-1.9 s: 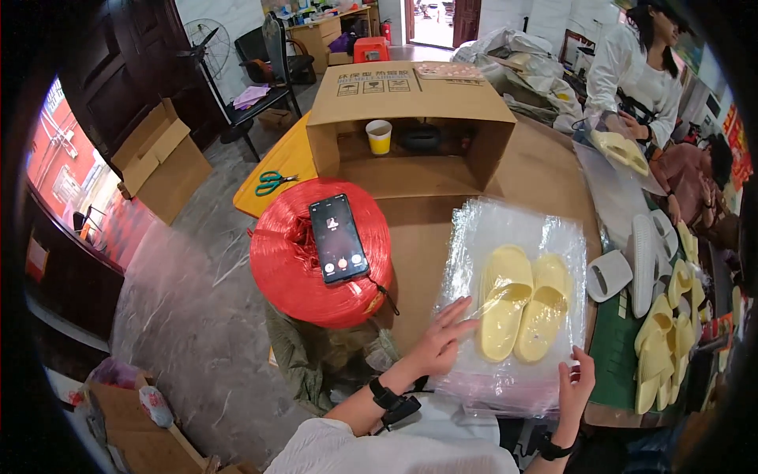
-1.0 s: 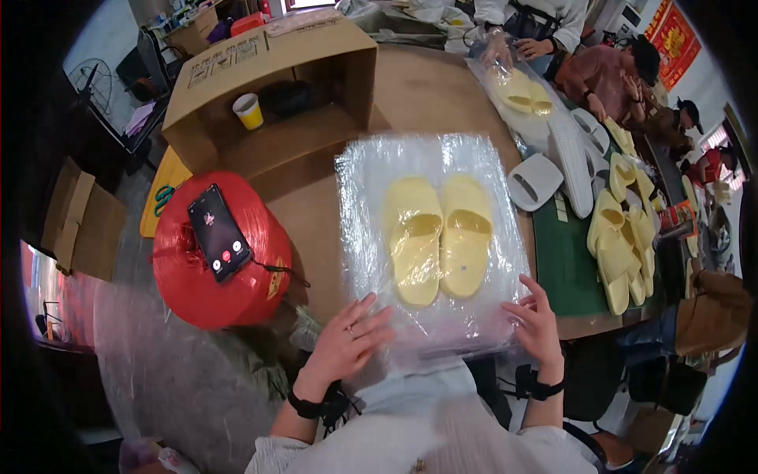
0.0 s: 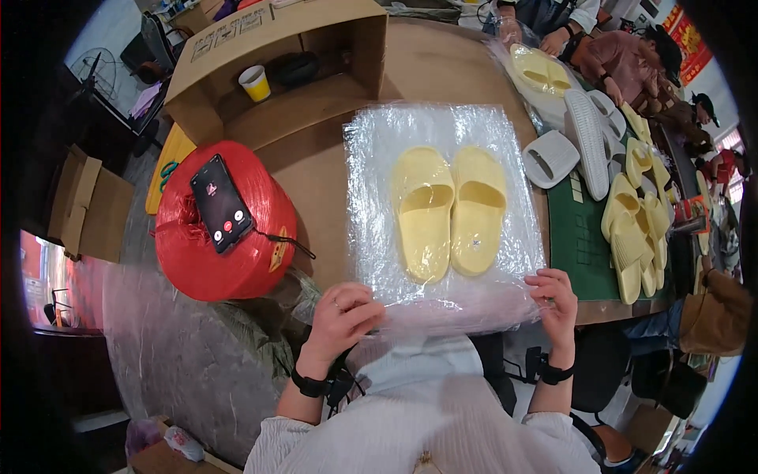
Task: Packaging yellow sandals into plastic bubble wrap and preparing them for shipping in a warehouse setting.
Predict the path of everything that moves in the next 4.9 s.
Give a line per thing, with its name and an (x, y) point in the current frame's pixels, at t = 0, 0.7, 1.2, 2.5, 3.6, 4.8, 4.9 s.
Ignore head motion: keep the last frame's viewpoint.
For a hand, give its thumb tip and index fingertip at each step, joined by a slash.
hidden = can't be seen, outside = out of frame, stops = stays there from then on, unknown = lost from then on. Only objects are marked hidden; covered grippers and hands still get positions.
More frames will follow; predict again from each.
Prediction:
left hand: (378, 316)/(374, 310) (373, 276)/(369, 283) (375, 268)/(373, 279) (436, 288)/(443, 253) stops
right hand: (532, 298)/(533, 294) (531, 267)/(531, 273) (522, 258)/(523, 267) (471, 270)/(478, 242) (454, 265)/(461, 233) (494, 258)/(515, 233) (502, 257)/(529, 231)

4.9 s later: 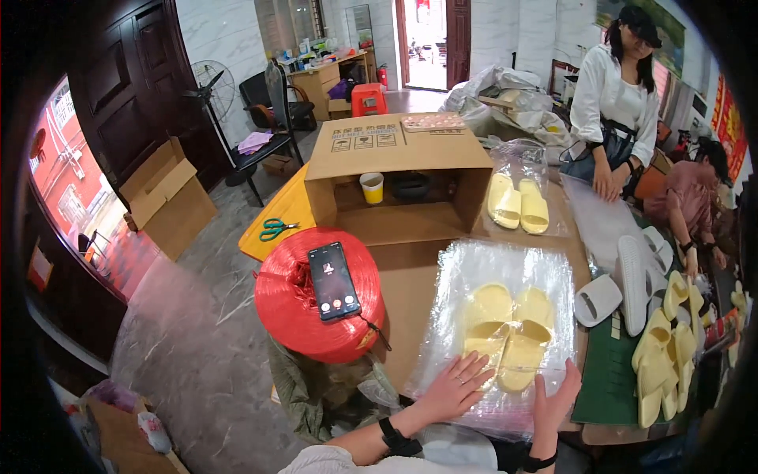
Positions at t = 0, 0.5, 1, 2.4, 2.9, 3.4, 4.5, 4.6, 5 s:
pair of yellow sandals in clear bag: (509, 335) (511, 335) (517, 345) (430, 412) (304, 413) hidden hidden hidden hidden
left hand: (482, 394)/(494, 369) (478, 391)/(492, 366) (465, 383)/(449, 341) (366, 416)/(375, 397) (270, 416)/(275, 408) (352, 359)/(353, 351) (479, 386)/(491, 357) (476, 387)/(487, 358) (472, 385)/(481, 358)
right hand: (540, 379)/(567, 360) (531, 369)/(546, 360) (533, 389)/(539, 366) (485, 423)/(486, 404) (504, 393)/(514, 376) (502, 393)/(511, 377) (498, 390)/(507, 375) (499, 391)/(509, 376) (612, 382)/(630, 375)

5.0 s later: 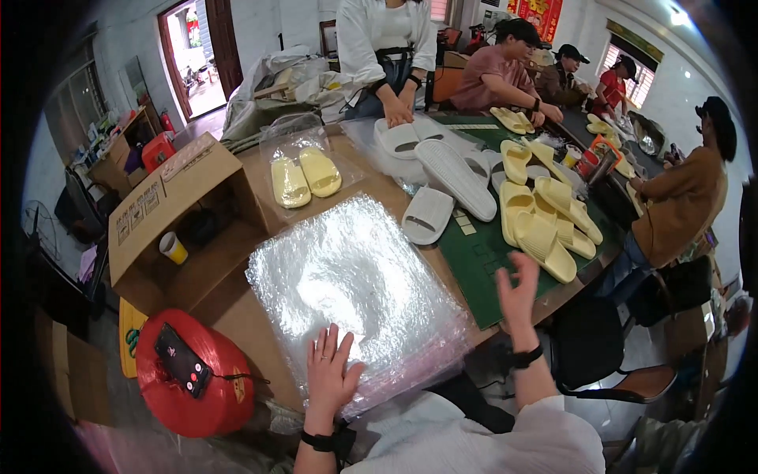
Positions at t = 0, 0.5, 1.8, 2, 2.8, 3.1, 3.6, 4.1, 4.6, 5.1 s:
yellow ribbed sandal: (544, 246) (533, 228) (398, 300) (403, 299) (407, 294) (406, 294) (450, 268) (416, 304) (371, 336) (373, 335)
yellow ribbed sandal: (516, 211) (513, 211) (439, 273) (435, 266) (437, 260) (435, 260) (472, 247) (440, 267) (403, 301) (402, 303)
right hand: (499, 274)/(513, 257) (530, 240)/(532, 246) (409, 309)/(406, 286) (434, 291)/(439, 269) (421, 287)/(435, 276) (427, 279)/(436, 273) (466, 262)/(473, 265) (443, 296)/(439, 282) (390, 327)/(400, 318) (389, 326)/(399, 318)

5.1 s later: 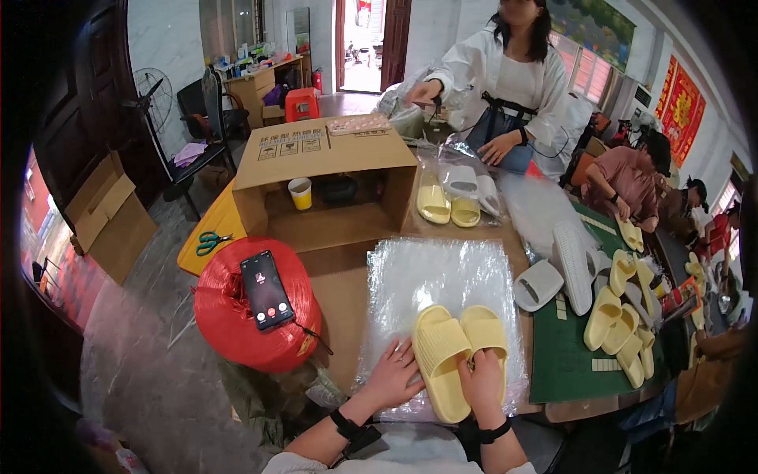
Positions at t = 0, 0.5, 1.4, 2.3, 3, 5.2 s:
yellow ribbed sandal: (443, 360) (452, 353) (525, 378) (456, 421) (438, 331) (429, 316)
yellow ribbed sandal: (486, 346) (493, 338) (558, 362) (499, 392) (486, 336) (473, 323)
left hand: (426, 381)/(425, 354) (430, 376)/(430, 350) (444, 392)/(447, 350) (440, 350)/(448, 335) (465, 397)/(486, 373) (390, 361)/(389, 367)
right hand: (460, 360)/(471, 358) (473, 354)/(481, 356) (539, 384)/(545, 374) (481, 423)/(486, 403) (461, 349)/(462, 349) (518, 369)/(515, 373)

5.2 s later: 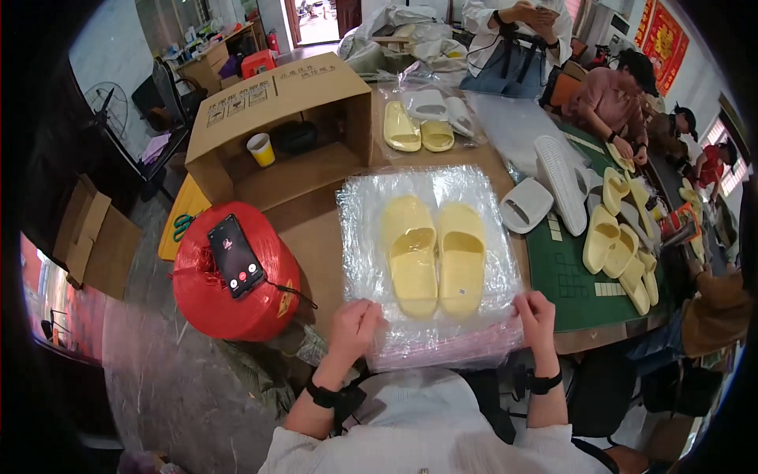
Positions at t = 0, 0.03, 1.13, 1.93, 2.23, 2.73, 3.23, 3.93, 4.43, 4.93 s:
yellow ribbed sandal: (411, 255) (411, 255) (411, 255) (411, 255) (411, 255) (414, 246) (417, 273) (362, 357) (251, 393) hidden
yellow ribbed sandal: (462, 258) (462, 258) (462, 258) (462, 258) (462, 258) (464, 249) (501, 262) (470, 332) (285, 407) hidden
clear plastic bag: (432, 255) (433, 252) (429, 249) (427, 246) (432, 247) (434, 244) (461, 262) (413, 340) (267, 398) hidden
left hand: (377, 308)/(378, 315) (377, 303)/(377, 312) (430, 311)/(413, 277) (430, 308)/(396, 275) (424, 302)/(382, 277) (421, 303)/(387, 269) (429, 326)/(421, 302) (357, 385)/(364, 347) (253, 414)/(254, 402) (308, 339)/(295, 329)
right hand: (517, 301)/(515, 306) (516, 298)/(514, 303) (461, 305)/(473, 271) (467, 303)/(480, 271) (473, 296)/(500, 269) (476, 299)/(488, 274) (494, 324)/(518, 295) (447, 379)/(450, 338) (460, 316)/(462, 308) (461, 317)/(465, 309)

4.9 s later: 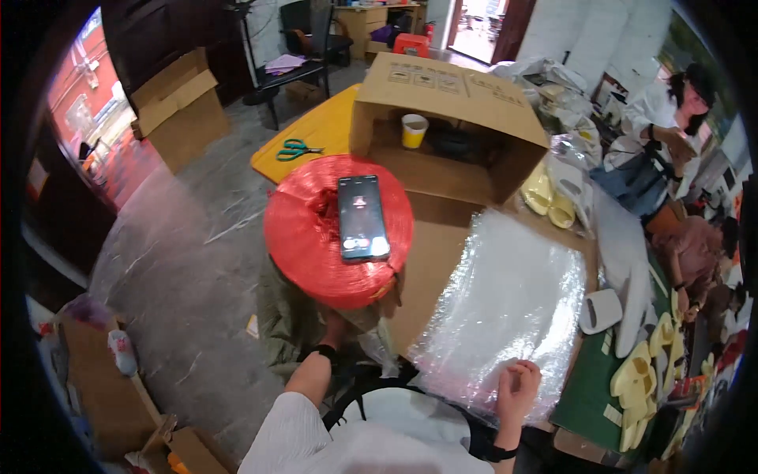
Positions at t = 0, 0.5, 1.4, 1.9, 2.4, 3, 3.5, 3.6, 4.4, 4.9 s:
pair of yellow ribbed sandals: hidden hidden hidden hidden (644, 372) (637, 371) (647, 370) (643, 363) (525, 323) (582, 378)
left hand: (343, 315)/(336, 300) (337, 351)/(336, 345) (230, 335)/(216, 315) (445, 386)/(467, 361) (474, 364)/(487, 336) (470, 360)/(483, 334) (475, 362)/(487, 336) (476, 361)/(488, 335) (476, 359)/(489, 332) (475, 375)/(495, 337)
right hand: (507, 373)/(515, 368) (503, 374)/(511, 370) (499, 373)/(507, 369) (499, 374)/(512, 365) (599, 386)/(615, 386) (635, 365)/(646, 379) (645, 380)/(648, 379) (641, 374)/(646, 371) (521, 317)/(532, 322) (584, 384)/(582, 386)

